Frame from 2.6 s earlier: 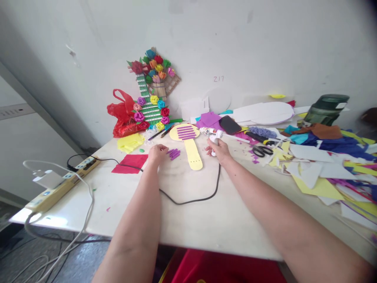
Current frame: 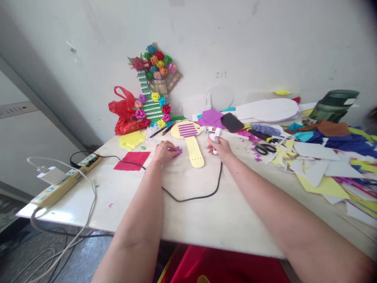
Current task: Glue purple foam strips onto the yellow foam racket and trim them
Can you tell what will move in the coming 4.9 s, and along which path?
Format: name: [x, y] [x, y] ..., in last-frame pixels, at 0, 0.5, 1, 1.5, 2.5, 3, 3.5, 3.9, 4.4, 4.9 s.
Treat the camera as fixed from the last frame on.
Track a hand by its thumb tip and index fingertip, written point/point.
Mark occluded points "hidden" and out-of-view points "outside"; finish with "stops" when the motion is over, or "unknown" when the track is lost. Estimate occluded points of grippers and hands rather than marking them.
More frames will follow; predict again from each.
white hot glue gun: [215, 138] [215, 137] [215, 137] [214, 137] [210, 131] [210, 131] [210, 131] [207, 129] [202, 130] [201, 131]
short purple foam strip: [173, 149] [174, 148] [178, 143] [184, 136] [191, 138] stops
left hand: [178, 152]/[177, 151] [176, 152]/[176, 151] [176, 146]/[175, 145] [184, 138]/[184, 137] [190, 139]/[189, 140] [191, 139]/[191, 139] [186, 136]/[185, 137] [187, 141]/[187, 139] stops
right hand: [207, 140]/[209, 141] [207, 140]/[209, 141] [207, 140]/[209, 141] [207, 140]/[209, 141] [204, 133]/[206, 135] [204, 133]/[205, 135] [203, 132]/[205, 134] [199, 134]/[202, 132] [198, 137]/[199, 135] [196, 138]/[197, 135]

